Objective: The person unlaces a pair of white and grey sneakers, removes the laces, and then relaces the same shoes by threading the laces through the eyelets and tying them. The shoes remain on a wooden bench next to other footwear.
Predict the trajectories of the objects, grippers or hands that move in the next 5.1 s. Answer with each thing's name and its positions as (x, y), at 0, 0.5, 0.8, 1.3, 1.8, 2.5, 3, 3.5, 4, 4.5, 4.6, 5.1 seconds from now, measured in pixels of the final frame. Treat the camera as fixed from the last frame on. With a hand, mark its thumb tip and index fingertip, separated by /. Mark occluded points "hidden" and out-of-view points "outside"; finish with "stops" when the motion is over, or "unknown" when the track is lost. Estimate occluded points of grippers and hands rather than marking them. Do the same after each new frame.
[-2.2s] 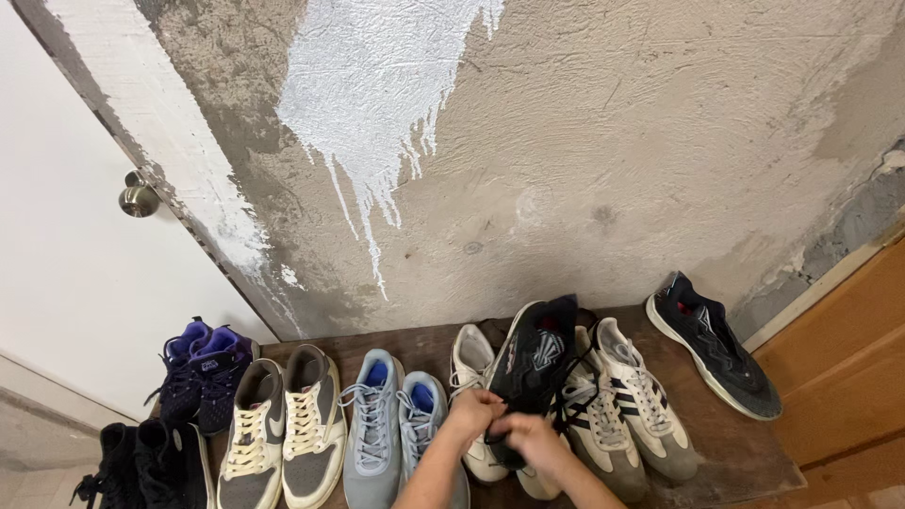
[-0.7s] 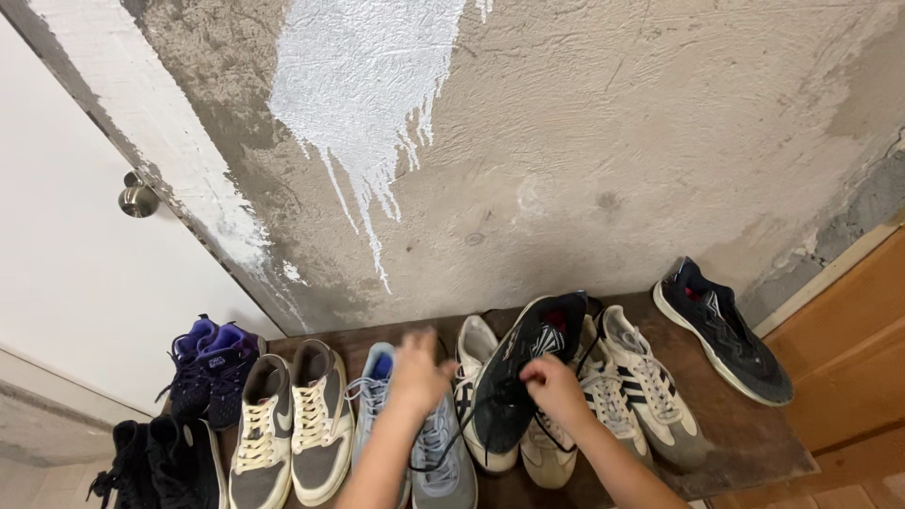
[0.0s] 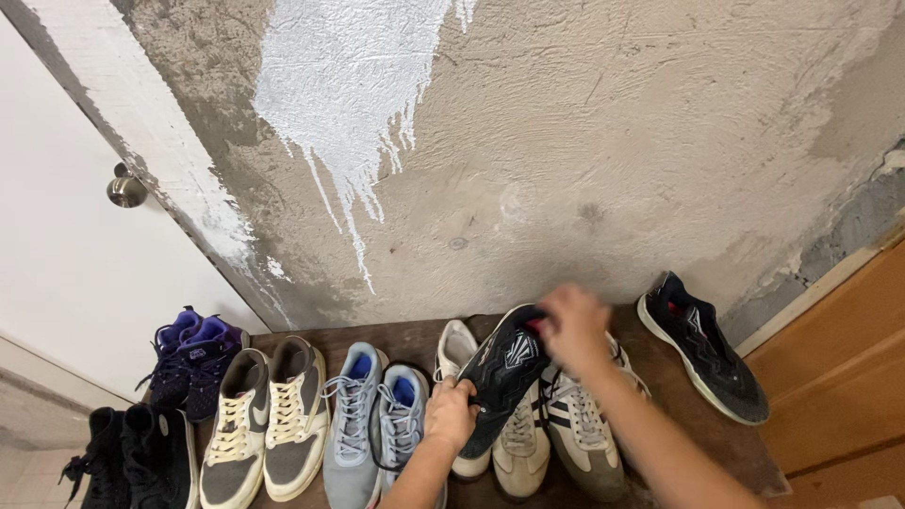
black sneaker with red lining: (502, 370) (511, 356) (509, 352) (504, 359) (490, 358) (501, 336) (495, 363) (505, 357) (506, 353) (514, 358) (517, 360) (497, 367)
black shoelace: (488, 385) (484, 392) (456, 381) (475, 374) (389, 268) (425, 333) (448, 300) (444, 373) (452, 375) (553, 262) (544, 275) (538, 304)
left hand: (475, 410)/(472, 393) (486, 425)/(480, 394) (483, 423)/(464, 385) (476, 376)/(475, 396) (426, 290)/(438, 318) (472, 397)/(447, 361) (477, 394)/(461, 365) (458, 380)/(453, 378) (452, 388)/(458, 371) (524, 302)/(530, 278) (522, 334)/(517, 319) (501, 383)/(504, 376)
right hand: (548, 328)/(543, 308) (482, 402)/(483, 408) (452, 400)/(453, 415) (504, 343)/(491, 350) (456, 387)/(454, 361) (442, 322)/(443, 346) (487, 224)/(485, 258) (463, 378)/(463, 381) (485, 407)/(485, 408) (578, 249)/(581, 245) (579, 260)/(588, 245) (557, 321)/(528, 315)

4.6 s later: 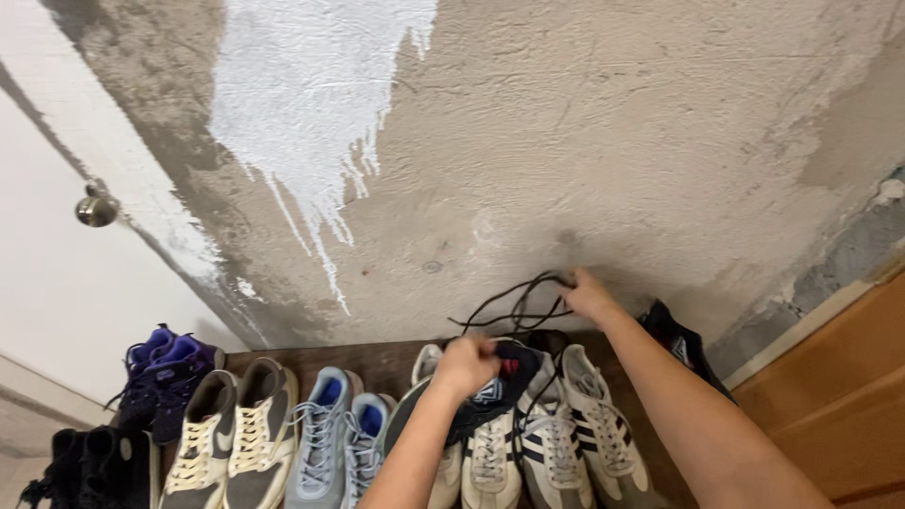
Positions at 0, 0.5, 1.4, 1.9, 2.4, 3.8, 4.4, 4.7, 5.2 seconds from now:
black sneaker with red lining: (484, 393) (467, 397) (466, 390) (647, 368) (631, 374) (633, 366) (609, 369) (619, 369) (629, 374)
black shoelace: (520, 301) (508, 334) (532, 337) stops
white and grey striped sneaker: (602, 427) (602, 427) (602, 427) (602, 427) (602, 427) (475, 420) (454, 398) (454, 402) (462, 427)
white and grey striped sneaker: (549, 441) (549, 441) (549, 441) (549, 441) (549, 441) (421, 417) (403, 408) stops
white shoelace: (605, 427) (605, 427) (605, 427) (605, 427) (605, 427) (605, 427) (605, 427) (605, 427) (463, 408)
left hand: (493, 364)/(490, 348) (473, 412)/(478, 405) (488, 403)/(493, 390) (649, 329)/(635, 332) (654, 384)/(654, 378) (439, 384)/(436, 368) (504, 437)/(513, 412) (475, 424)/(480, 399) (452, 407)/(448, 395)
right hand: (559, 284)/(571, 270) (533, 349)/(503, 342) (532, 351)/(522, 327) (652, 401)/(655, 341) (670, 406)/(657, 375) (467, 391)/(466, 379) (590, 385)/(593, 339) (599, 360)/(609, 328) (473, 386)/(473, 385)

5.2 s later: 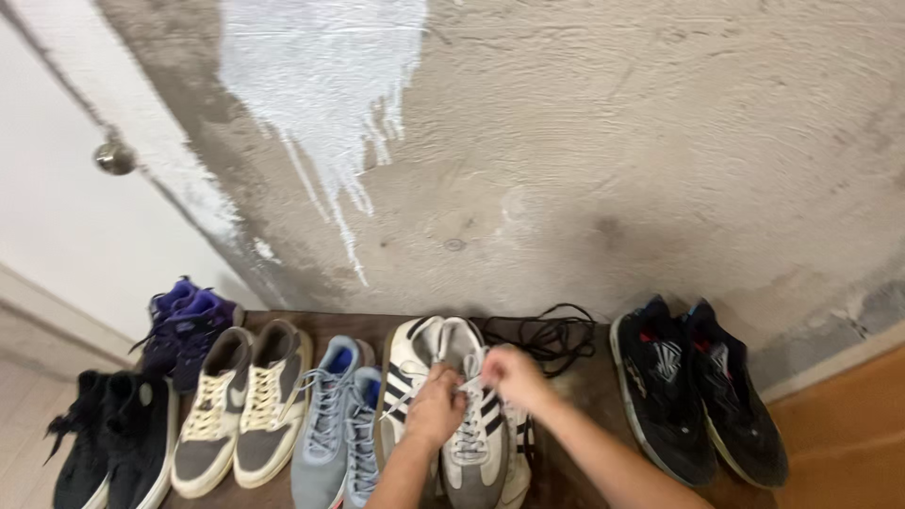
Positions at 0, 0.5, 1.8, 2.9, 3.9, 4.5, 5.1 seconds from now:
white and grey striped sneaker: (471, 417) (475, 422) (470, 432) (475, 421) (499, 414) (491, 414) (454, 418)
white shoelace: (474, 396) (477, 396) (464, 385) (491, 373) (484, 391) (435, 403) (439, 400)
left hand: (462, 395)/(459, 382) (464, 394)/(463, 379) (470, 336)/(469, 330) (465, 326)/(460, 324) (475, 356)/(473, 357) (427, 310)/(412, 283) (454, 407)/(452, 366)
right hand: (486, 374)/(486, 373) (557, 315)/(550, 310) (486, 378)/(487, 366) (550, 301)/(561, 289) (489, 398)/(485, 376) (491, 386)/(492, 381) (469, 387)/(480, 402)

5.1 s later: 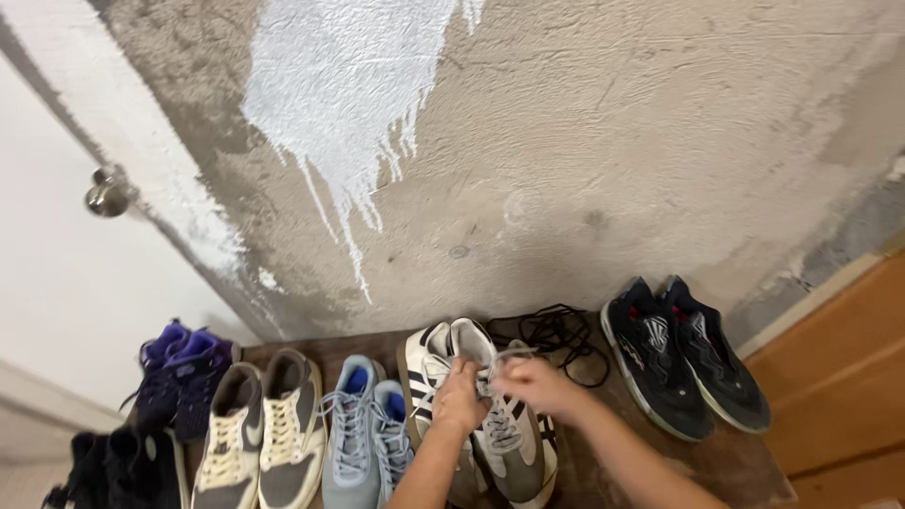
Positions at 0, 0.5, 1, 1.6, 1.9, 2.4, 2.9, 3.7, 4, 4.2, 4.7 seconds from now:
white and grey striped sneaker: (498, 413) (492, 415) (500, 413) (513, 419) (516, 411) (511, 406) (509, 413) (510, 408) stops
white shoelace: (499, 389) (519, 371) (498, 392) (510, 402) (533, 377) (527, 379) (507, 402) (501, 392) (502, 386) (500, 374) (514, 394)
left hand: (489, 405)/(479, 367) (472, 402)/(467, 372) (448, 297)/(444, 300) (496, 409)/(494, 392) (490, 394)/(488, 391) (487, 397)/(482, 394) (499, 387)/(497, 378) (491, 415)/(480, 417) (479, 364)/(484, 379) (430, 362)/(450, 346) (501, 403)/(500, 397)
right hand: (501, 384)/(513, 396) (538, 298)/(566, 312) (507, 398)/(506, 393) (519, 430)/(527, 422) (572, 391)/(573, 369) (566, 347)/(559, 345) (502, 417)/(489, 366) (519, 412)/(505, 364) (525, 414)/(508, 364) (529, 409)/(509, 356) (532, 352)/(533, 350)

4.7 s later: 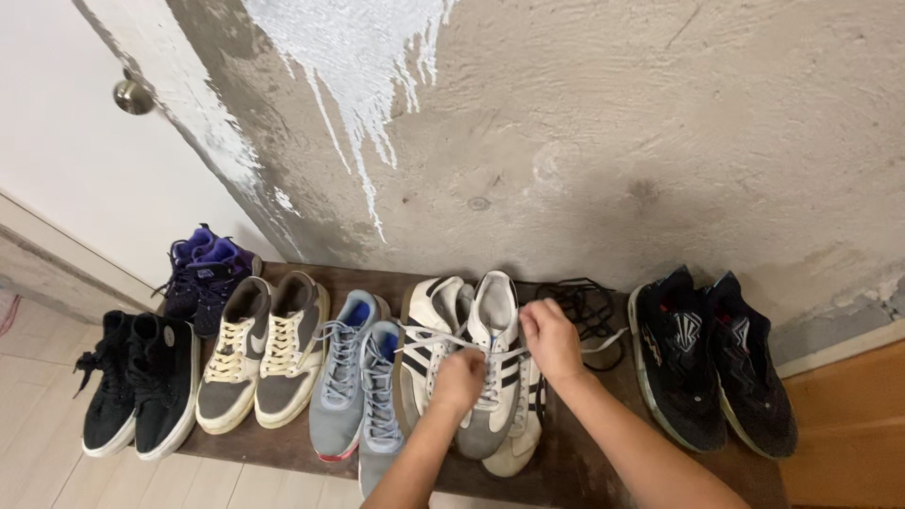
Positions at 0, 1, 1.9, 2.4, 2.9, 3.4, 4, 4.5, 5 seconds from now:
white and grey striped sneaker: (492, 368) (489, 343) (480, 362) (474, 351) (477, 360) (481, 360) stops
white shoelace: (495, 356) (490, 342) (477, 355) (463, 356) (474, 357) (475, 358) (534, 350) (524, 362) (487, 352)
left hand: (481, 363)/(482, 356) (482, 356)/(477, 361) (470, 347)/(473, 339) (476, 387)/(471, 375) (478, 379)/(470, 372) (483, 382)/(478, 377) (477, 357)/(472, 363) (391, 316)/(406, 318) (421, 338)/(401, 330)
right hand: (522, 319)/(524, 317) (493, 355)/(494, 353) (497, 359)/(493, 362) (475, 358)/(477, 366) (498, 339)/(496, 360) (501, 341)/(496, 344) (638, 348)/(626, 357) (669, 342)/(663, 339) (506, 359)/(510, 349)

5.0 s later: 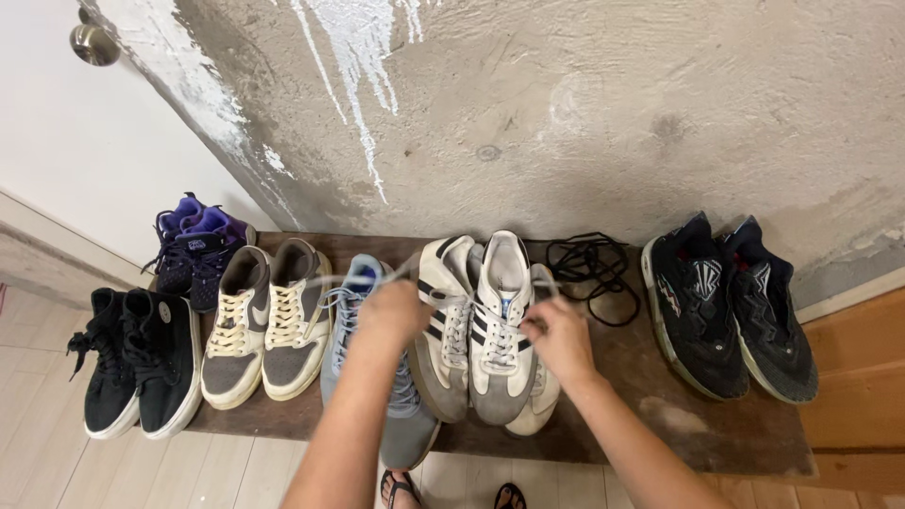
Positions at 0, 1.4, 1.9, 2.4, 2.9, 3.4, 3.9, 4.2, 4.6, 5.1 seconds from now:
white shoelace: (502, 322) (503, 324) (502, 330) (502, 331) (494, 337) (487, 309) (492, 327) (500, 333) (513, 344) (508, 345)
left hand: (433, 311)/(410, 304) (491, 340)/(503, 327) (494, 346)/(496, 331) (512, 355)/(500, 343) (503, 297)/(493, 297) (448, 303)/(452, 312) (508, 367)/(496, 323) (503, 370)/(479, 310) (499, 370)/(477, 321) (499, 367)/(479, 319)
right hand: (522, 329)/(526, 318) (509, 338)/(510, 326) (508, 338)/(509, 329) (518, 344)/(507, 329) (512, 342)/(509, 332) (510, 351)/(510, 339) (517, 358)/(517, 351) (515, 336)/(516, 340) (544, 349)/(543, 335) (515, 348)/(515, 354)

